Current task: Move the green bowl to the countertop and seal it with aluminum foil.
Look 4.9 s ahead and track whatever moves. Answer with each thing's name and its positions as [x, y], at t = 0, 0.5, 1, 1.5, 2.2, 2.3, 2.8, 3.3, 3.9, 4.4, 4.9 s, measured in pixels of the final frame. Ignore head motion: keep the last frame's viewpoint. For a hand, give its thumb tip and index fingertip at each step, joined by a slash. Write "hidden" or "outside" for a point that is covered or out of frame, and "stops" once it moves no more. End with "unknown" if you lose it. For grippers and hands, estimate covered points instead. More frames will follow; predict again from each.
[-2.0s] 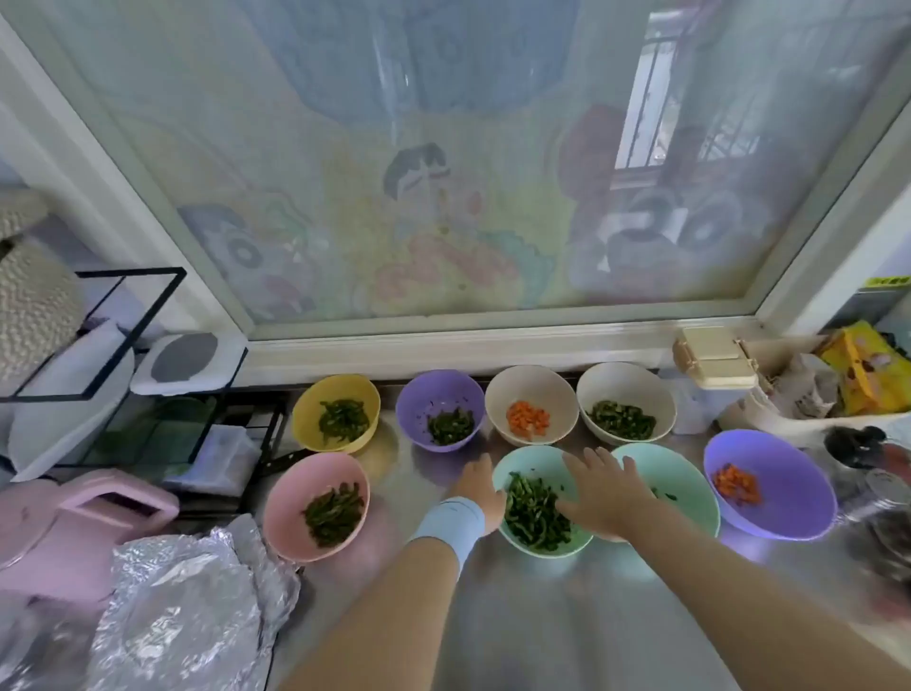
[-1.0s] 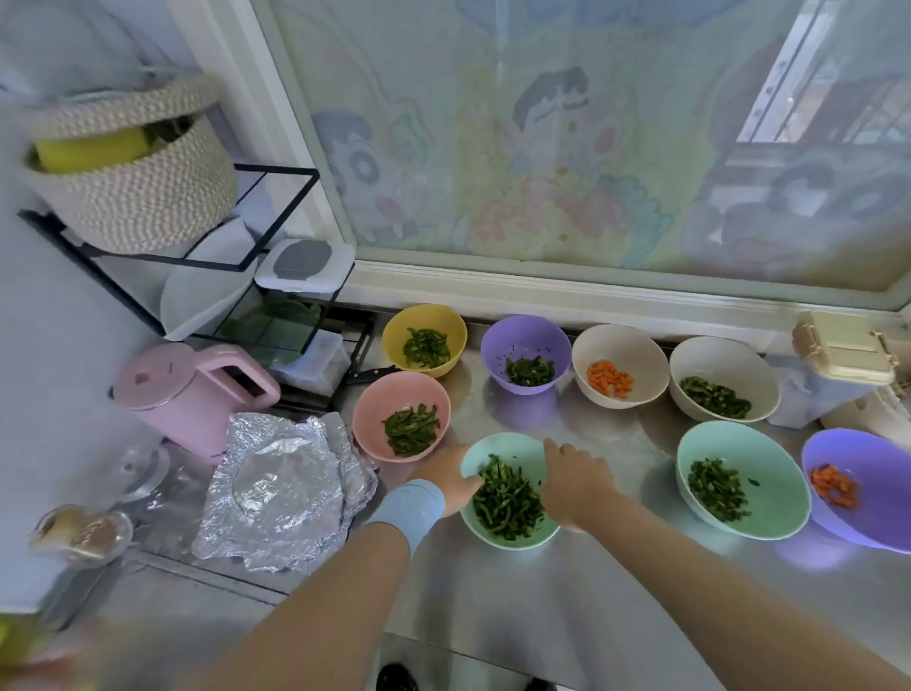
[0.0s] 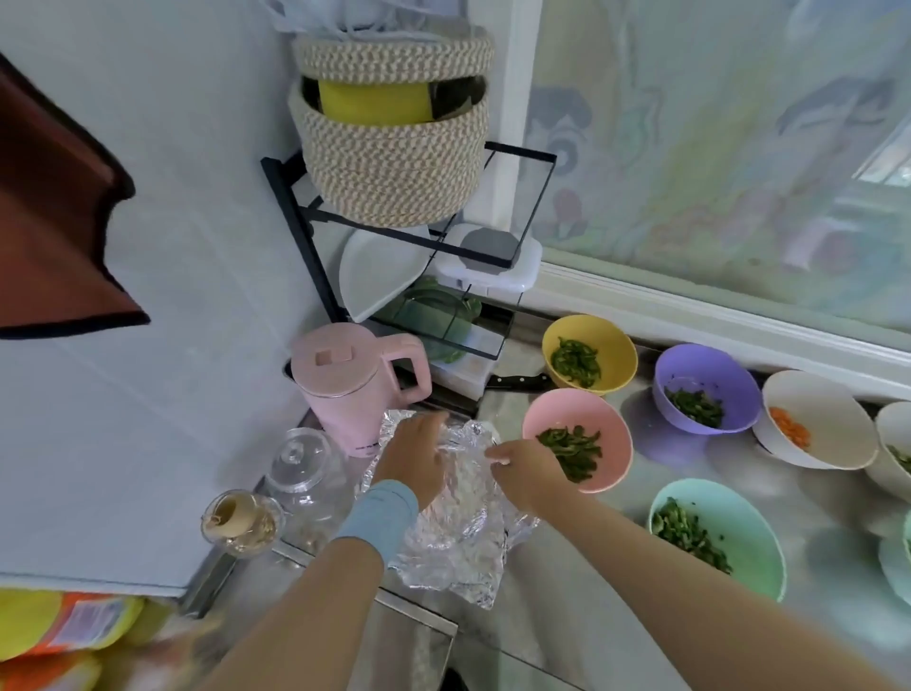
mint green bowl of sliced green peppers: [717, 540] [717, 540] [759, 570] [823, 616] outside stops
aluminum foil sheet: [448, 506] [586, 502] [729, 581] [771, 535] [724, 521] [719, 540] [735, 552] [721, 544] [705, 548] [709, 555] [705, 556]
left hand: [435, 448]/[443, 408] [557, 433]/[551, 411] [676, 488]/[666, 484] [677, 492]/[666, 517] [685, 488]/[657, 460] [671, 490]/[662, 469] [742, 543]/[734, 481] [740, 545]/[720, 479] [692, 488]/[688, 466] [701, 490]/[728, 461] [722, 481]/[718, 481]
right hand: [498, 463]/[484, 450] [632, 433]/[637, 416] [788, 524]/[812, 553] [868, 549]/[845, 561] [821, 518]/[800, 505] [814, 534]/[799, 516] [820, 547]/[816, 522] [769, 541]/[750, 500] [760, 532]/[758, 492] [754, 530]/[755, 492] [746, 520]/[747, 486]

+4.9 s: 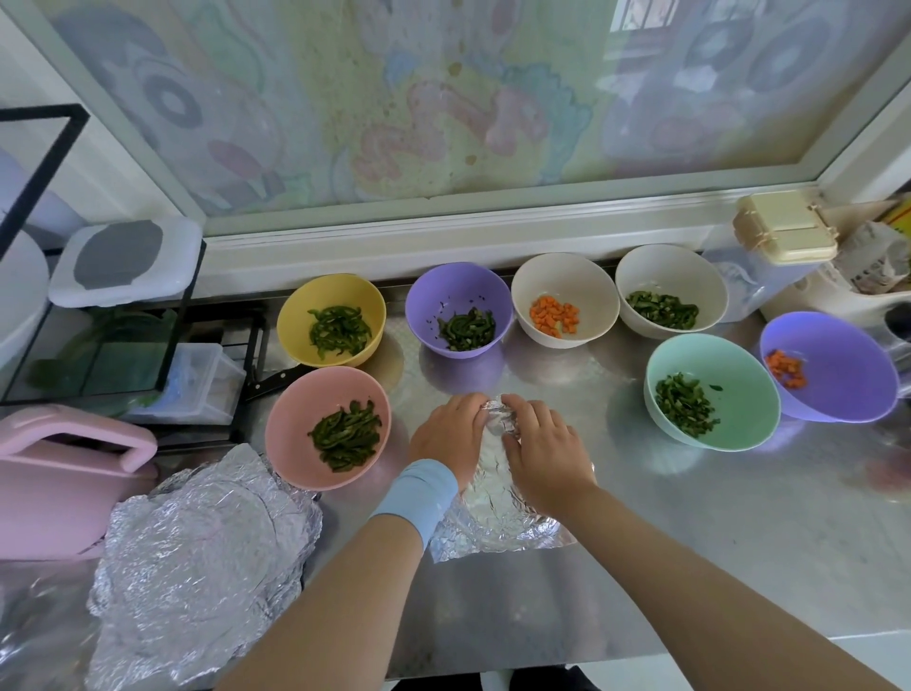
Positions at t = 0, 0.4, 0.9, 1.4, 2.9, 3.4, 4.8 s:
aluminum foil sheet: [492, 484] [494, 485] [494, 487] [477, 411] [516, 482] [492, 479] [498, 479]
left hand: [480, 408]/[486, 405] [459, 416]/[460, 435] [462, 421]/[445, 415] [419, 414]/[424, 388] [516, 497]/[486, 419] [457, 441]/[452, 401] [530, 524]/[494, 428]
right hand: [510, 436]/[506, 400] [526, 431]/[544, 397] [522, 434]/[540, 396] [594, 460]/[534, 418] [560, 470]/[548, 411] [517, 459]/[526, 410] [518, 465]/[537, 411]

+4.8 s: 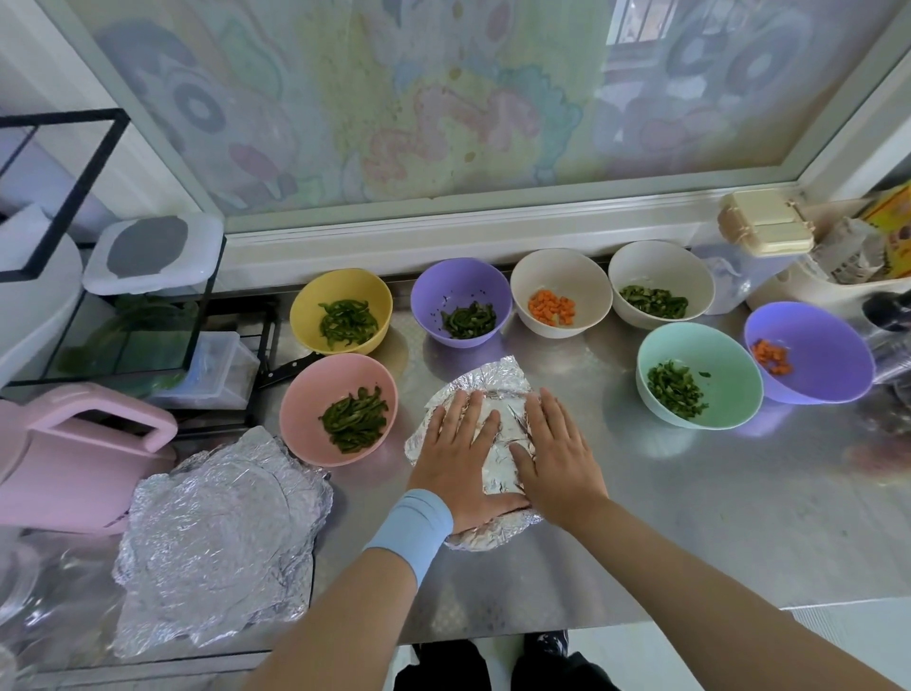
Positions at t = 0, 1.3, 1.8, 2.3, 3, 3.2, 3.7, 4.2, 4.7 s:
aluminum foil sheet: [498, 454] [503, 473] [497, 475] [500, 475] [500, 484] [500, 479] [505, 479] [503, 481] [505, 487]
left hand: [528, 494]/[494, 408] [484, 410]/[483, 377] [487, 397]/[492, 380] [467, 408]/[469, 406] [490, 405]/[499, 410] [474, 401]/[484, 411] [480, 418]/[508, 396] [478, 410]/[492, 407] [491, 414]/[505, 415]
right hand: [517, 441]/[534, 392] [517, 429]/[516, 395] [505, 427]/[513, 386] [515, 421]/[526, 381] [516, 419]/[517, 423] [523, 421]/[521, 398] [529, 427]/[520, 402] [532, 427]/[528, 402] [522, 423]/[512, 419]

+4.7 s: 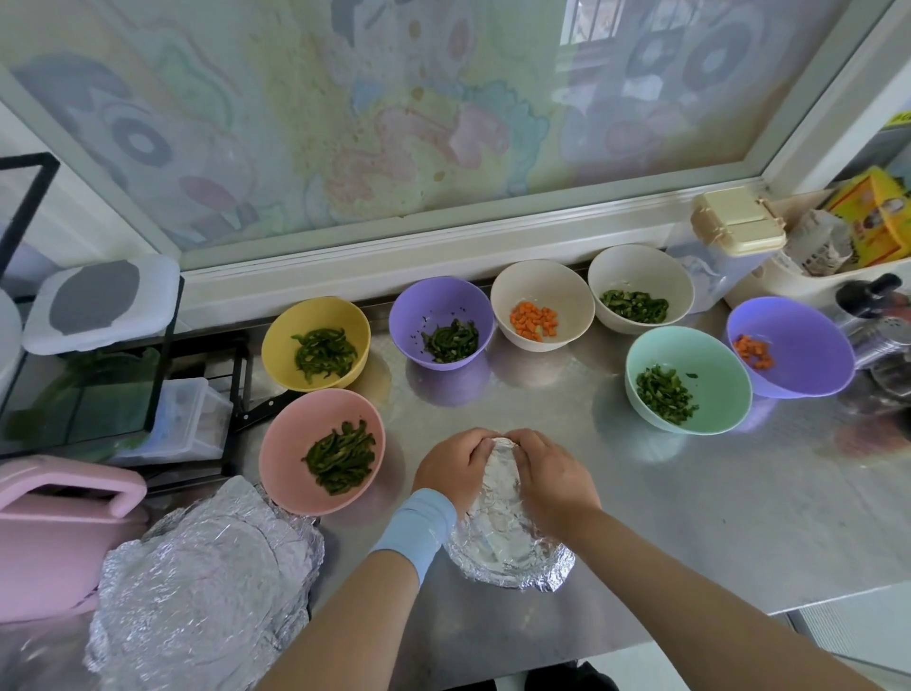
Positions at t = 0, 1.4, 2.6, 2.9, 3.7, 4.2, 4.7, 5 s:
aluminum foil sheet: [505, 516] [519, 503] [507, 486] [507, 489] [511, 492] [514, 494] [518, 497] [523, 497]
left hand: [484, 440]/[499, 439] [496, 431]/[506, 417] [464, 425]/[477, 432] [468, 425]/[489, 410] [476, 424]/[486, 422] [482, 417]/[490, 418] [491, 415]/[496, 416] [481, 420]/[487, 425]
right hand: [517, 447]/[506, 443] [514, 426]/[502, 418] [513, 415]/[505, 429] [495, 421]/[484, 416] [488, 426]/[492, 421] [502, 420]/[501, 419] [502, 420]/[500, 422] [514, 423]/[510, 422]

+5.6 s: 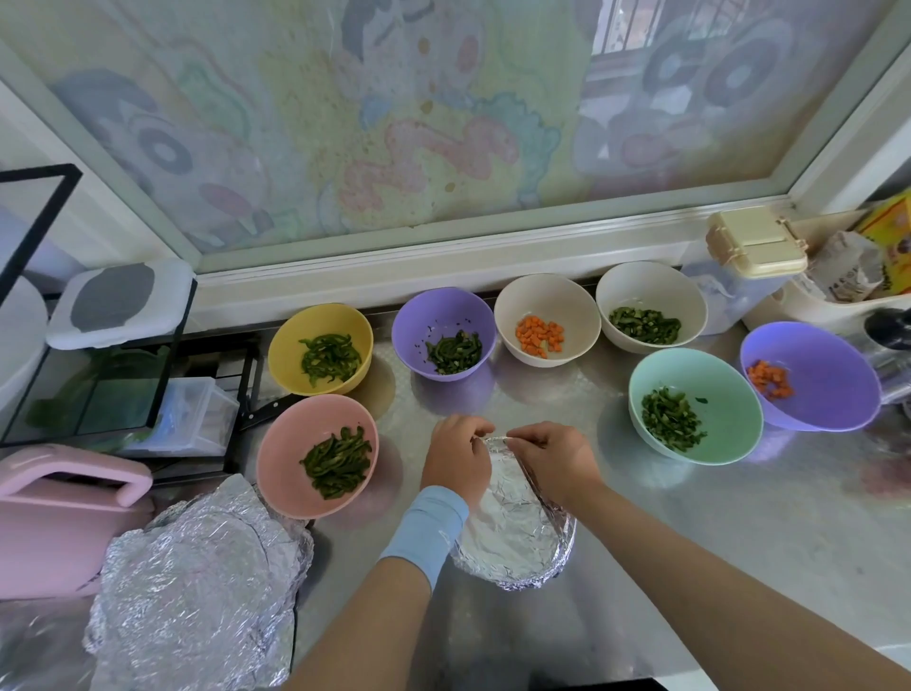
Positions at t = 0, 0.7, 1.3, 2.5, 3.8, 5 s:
aluminum foil sheet: [512, 516] [517, 522] [523, 529] [531, 523] [526, 526] [537, 517]
left hand: [473, 441]/[493, 435] [493, 442]/[506, 442] stops
right hand: [508, 441]/[507, 438] [514, 444]/[507, 444] [513, 450]/[505, 448] [521, 445]/[515, 438] [521, 449]/[519, 443] [535, 443]/[530, 434]

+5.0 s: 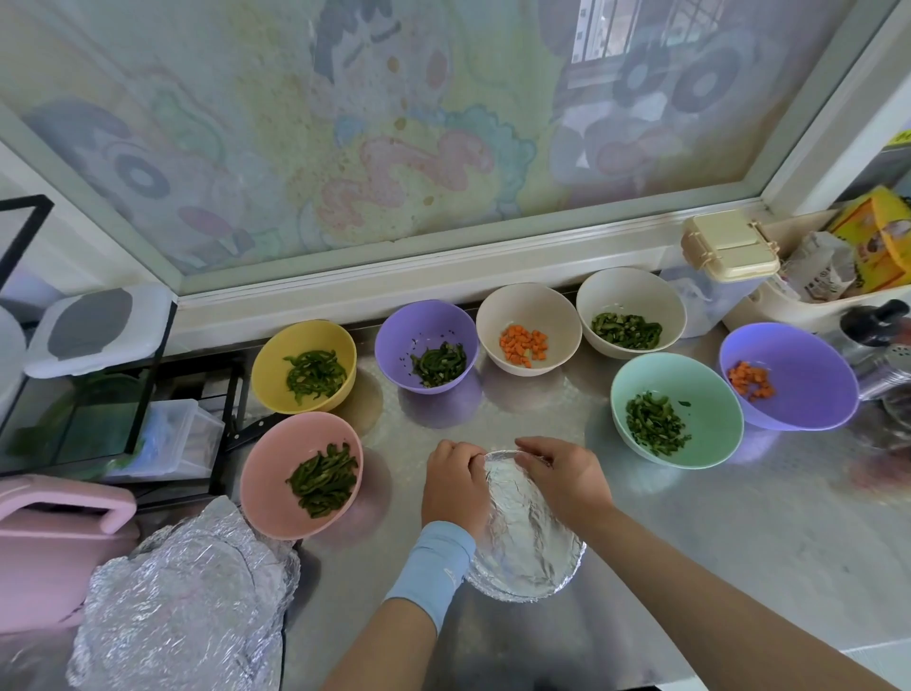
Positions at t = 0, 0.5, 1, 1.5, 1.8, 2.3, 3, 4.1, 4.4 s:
aluminum foil sheet: [522, 529] [527, 515] [530, 516] [522, 520] [523, 521] [514, 509] [510, 499] [511, 488] [507, 478]
left hand: [471, 456]/[485, 458] [461, 472]/[479, 437] [499, 466]/[500, 438] [486, 449]/[507, 454] [469, 459]/[473, 437] [460, 469]/[461, 445] [521, 578]/[508, 498] [444, 475]/[447, 462] [450, 487]/[464, 469]
right hand: [518, 454]/[513, 444] [542, 445]/[532, 432] [548, 441]/[529, 446] [543, 459]/[523, 454] [556, 456]/[545, 435] [551, 463]/[547, 439] [520, 576]/[517, 488] [563, 486]/[577, 466] [564, 496]/[547, 472]

